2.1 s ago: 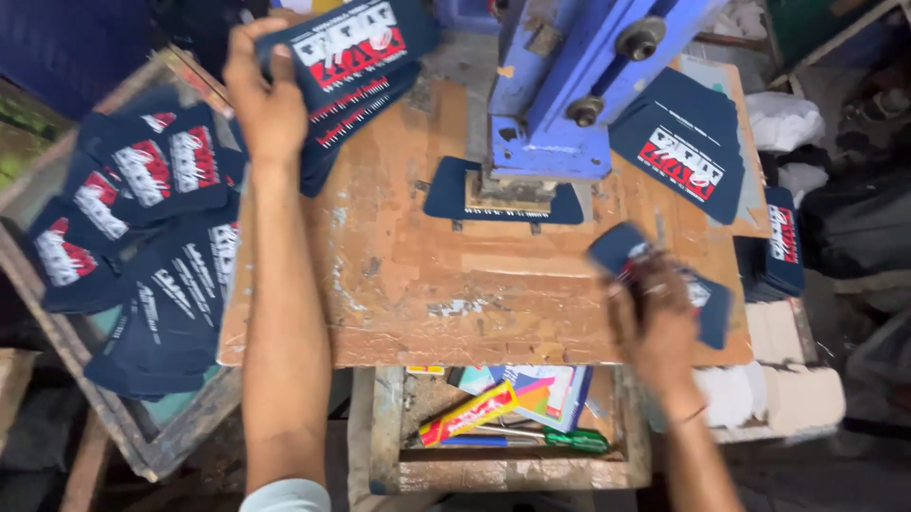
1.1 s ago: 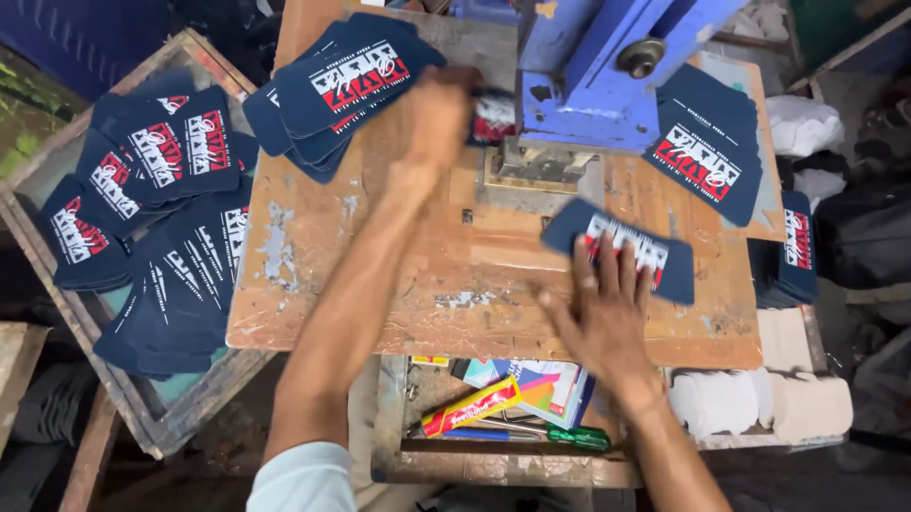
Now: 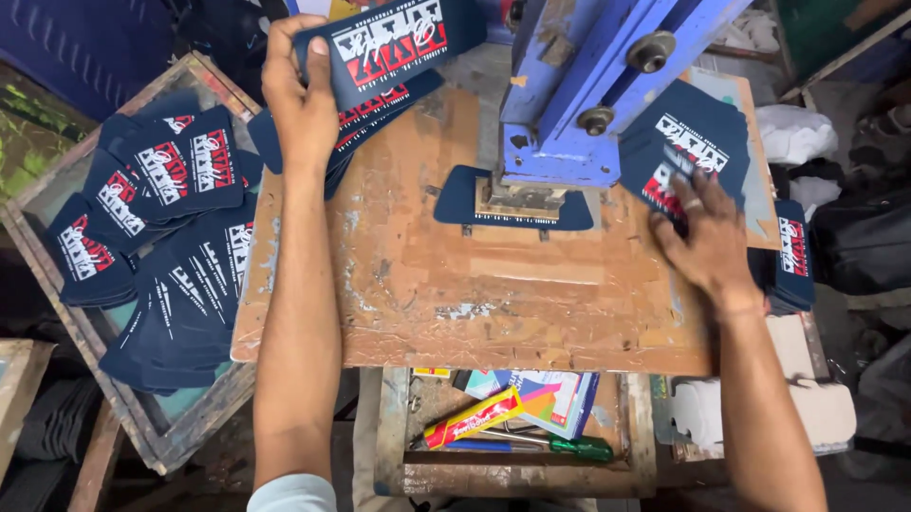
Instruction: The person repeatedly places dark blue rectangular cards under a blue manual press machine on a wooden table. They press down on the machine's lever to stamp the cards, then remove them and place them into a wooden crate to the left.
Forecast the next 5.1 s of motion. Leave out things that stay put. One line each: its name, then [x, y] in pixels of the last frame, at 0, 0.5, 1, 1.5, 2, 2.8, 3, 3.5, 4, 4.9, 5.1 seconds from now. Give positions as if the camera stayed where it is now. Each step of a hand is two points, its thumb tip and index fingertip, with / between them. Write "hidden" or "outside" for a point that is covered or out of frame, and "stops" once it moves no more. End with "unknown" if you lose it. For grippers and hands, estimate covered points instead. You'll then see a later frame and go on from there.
stack of dark blue printed cards: [349, 117] [349, 117] [349, 117] [349, 117] [349, 117] [349, 117] [349, 117] [349, 117] [359, 120] [113, 263] [116, 262]
dark blue printed card: [390, 43] [354, 86] [354, 86] hidden hidden hidden hidden hidden hidden hidden hidden
dark blue printed card: [512, 202] [512, 202] [522, 192] [408, 75] [384, 47] [355, 86] [355, 86] [355, 86] hidden hidden hidden
dark blue printed card: [675, 191] [626, 285] [623, 282] [521, 203] [516, 206] [516, 206] [514, 203] [495, 134] [366, 77] [76, 268] [84, 268]
dark blue printed card: hidden [690, 249] [690, 249] [690, 249] [690, 249] [612, 284] [611, 281] [626, 267] [521, 203] [510, 203] [510, 203]
left hand: [318, 38]/[319, 27] [414, 121]/[408, 101] [470, 169]/[471, 148] [362, 52]/[358, 36] [314, 40]/[315, 27] [407, 109]/[399, 104] [463, 179]/[463, 160] [475, 117]/[486, 96] [351, 109]/[292, 68] [117, 269]/[94, 305] [123, 287]/[84, 320]
right hand: [662, 221]/[679, 176] [607, 303]/[619, 292] [548, 342]/[574, 284] [447, 269]/[469, 209] [582, 287]/[589, 261] [589, 299]/[603, 292] [587, 298]/[600, 289] [539, 314]/[574, 257] [437, 266]/[458, 208] [491, 324]/[497, 285] [488, 321]/[492, 284]

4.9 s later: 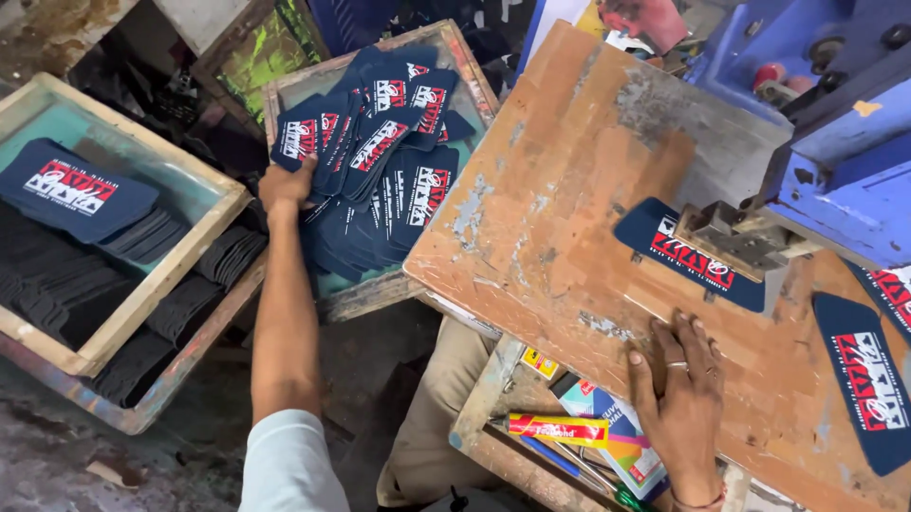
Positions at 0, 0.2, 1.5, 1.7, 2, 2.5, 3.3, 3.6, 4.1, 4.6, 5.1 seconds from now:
dark blue printed card: [692, 256] [692, 256] [692, 256] [692, 256] [692, 256] [692, 256] [708, 118] [663, 81] [628, 110] [610, 85] [599, 94]
dark blue printed card: [865, 381] [865, 381] [865, 381] [866, 365] [846, 365] [765, 370] [789, 302] [707, 246] [737, 249] [737, 249] [721, 244]
dark blue printed card: [891, 292] [891, 292] [891, 292] [891, 292] [891, 292] [891, 292] [891, 292] [891, 292] outside [873, 350] [759, 381]
left hand: [314, 154]/[283, 175] [311, 170]/[272, 183] [641, 144]/[640, 135] [647, 124]/[640, 104] [636, 115]/[637, 82] [665, 175]/[681, 152] [660, 114]/[684, 103] [611, 52]/[627, 43] [593, 108]/[594, 80] [564, 77]/[575, 40] [659, 206]/[665, 183]
right hand: [635, 354]/[658, 321] [634, 350]/[655, 318] [687, 346]/[719, 308] [859, 382]/[908, 367] [888, 407]/[893, 393] [763, 376]/[780, 377] [681, 309]/[736, 271] [594, 272]/[636, 227] [892, 306]/outside [871, 399]/[883, 387] [728, 387]/[777, 365]

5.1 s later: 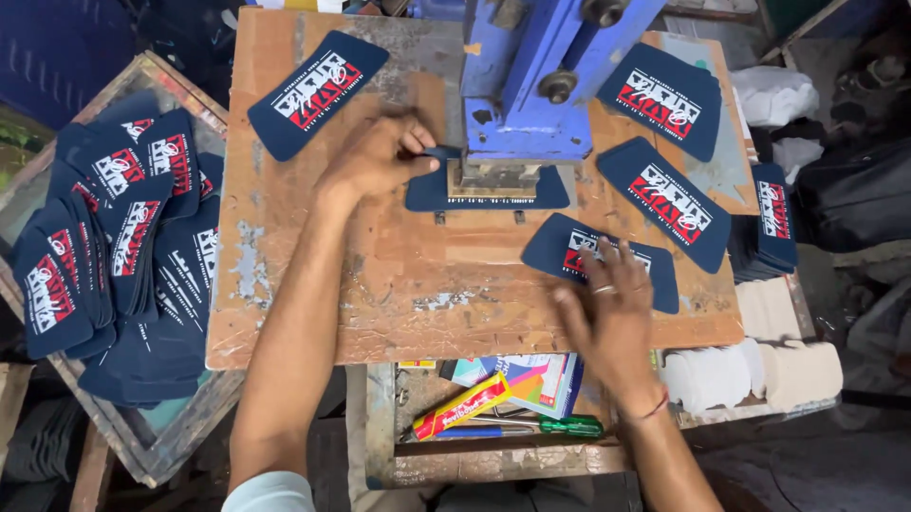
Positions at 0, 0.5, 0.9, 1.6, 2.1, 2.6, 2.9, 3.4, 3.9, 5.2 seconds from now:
dark blue printed card: [487, 182] [406, 59] [336, 45] [307, 81] [189, 166] [183, 159] stops
dark blue printed card: [601, 263] [537, 184] [489, 187] [498, 182] [498, 182] [498, 182] [502, 171] [357, 58] [368, 46] [329, 89]
dark blue printed card: [666, 202] [666, 202] [666, 202] [665, 202] [668, 220] [590, 252] [597, 276] [494, 182] [486, 185] [503, 177]
dark blue printed card: hidden hidden hidden hidden hidden [675, 237] [675, 237] [675, 237] [675, 237] [605, 264]
left hand: [434, 169]/[429, 145] [366, 76]/[376, 58] [282, 43]/[281, 24] [319, 128]/[267, 85] [159, 174]/[130, 165] [430, 129]/[421, 101] [451, 152]/[448, 143] [304, 50]/[314, 36] [299, 43]/[306, 30] [458, 150]/[458, 126]
right hand: [558, 295]/[583, 256] [470, 250]/[491, 189] [428, 272]/[440, 211] [666, 231]/[694, 219] [684, 243]/[697, 241] [582, 274]/[597, 261] [521, 326]/[561, 270] [423, 261]/[440, 197] [498, 334]/[505, 282] [526, 325]/[555, 262]

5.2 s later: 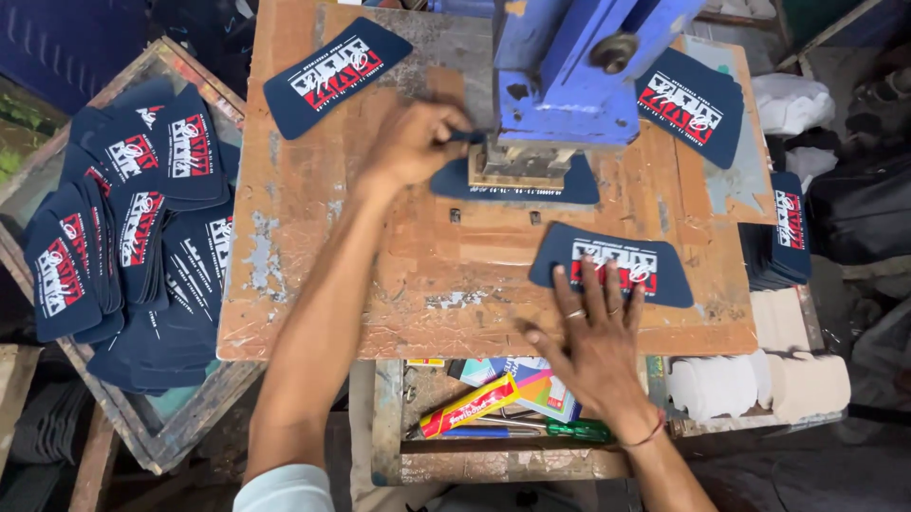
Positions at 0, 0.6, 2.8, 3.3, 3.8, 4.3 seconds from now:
dark blue printed card: [514, 174] [356, 37] [322, 42] [342, 50] [324, 64] [361, 70]
dark blue printed card: [612, 266] [498, 177] stops
left hand: [467, 144]/[468, 120] [300, 22]/[296, 13] [277, 26]/[277, 14] [287, 45]/[287, 33] [281, 61]/[282, 35] [370, 111]/[324, 47]
right hand: [531, 326]/[562, 262] [409, 250]/[432, 189] unknown

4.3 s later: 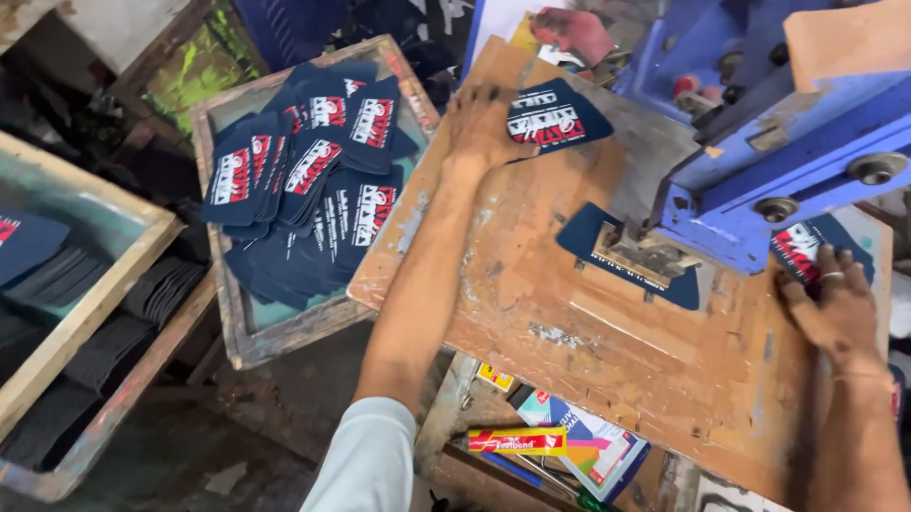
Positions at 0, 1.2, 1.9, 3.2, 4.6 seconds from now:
dark blue printed card: [628, 257] [644, 248] [604, 238] [593, 199] [608, 188]
dark blue printed card: [814, 256] [727, 379] [728, 381] [734, 389] [732, 393]
left hand: [527, 153]/[515, 90] [588, 227]/[575, 220] [563, 192]/[561, 177] [573, 201]/[568, 169] [580, 159]/[578, 157]
right hand: [792, 283]/[829, 258] [672, 383]/[688, 373] [619, 392]/[657, 361] stops

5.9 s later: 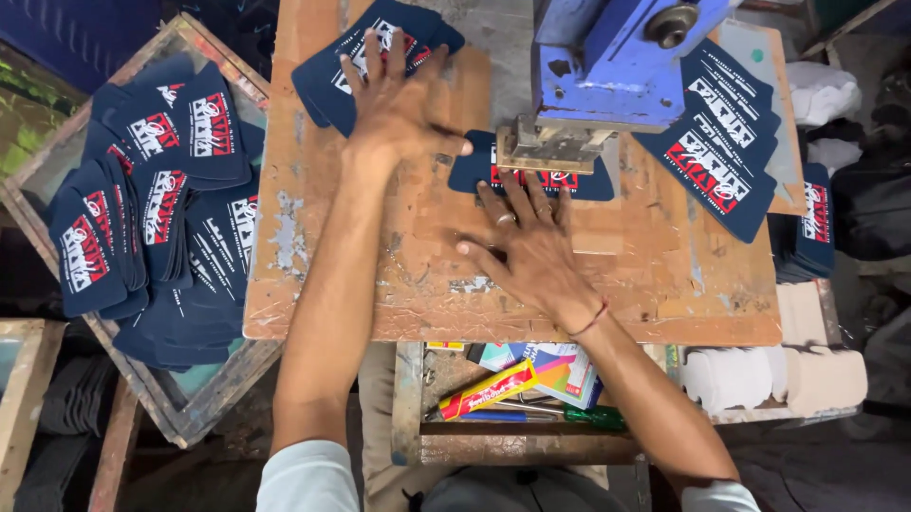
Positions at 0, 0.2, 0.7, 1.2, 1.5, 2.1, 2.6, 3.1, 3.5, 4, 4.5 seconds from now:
dark blue printed card: [387, 60] [389, 58] [405, 41] [345, 61] [345, 61] [345, 61] [345, 61] hidden hidden hidden hidden
dark blue printed card: [531, 169] [539, 171] [545, 170] [545, 170] [545, 170] [549, 164] [519, 213] [416, 53] [416, 28] [405, 24] [401, 28]
dark blue printed card: [707, 174] [707, 174] [718, 167] [622, 274] [617, 251] [619, 265] [617, 264] [570, 164] [525, 177] stops
left hand: [464, 157]/[437, 49] [461, 149]/[437, 52] [394, 89]/[374, 45] [415, 96]/[388, 62] [453, 125]/[438, 103] [480, 167]/[472, 151] [458, 202]/[452, 178] [368, 38]/[371, 21] [360, 23]/[363, 6] [352, 19]/outside [351, 19]/[356, 2]
right hand: [462, 249]/[484, 189] [464, 243]/[485, 190] [696, 196]/[731, 158] [617, 303]/[625, 285] [583, 282]/[599, 267] [586, 284]/[601, 269] [580, 286]/[596, 270] [508, 221]/[541, 172] [454, 248]/[477, 188] [457, 248]/[476, 182] [442, 237]/[462, 177]

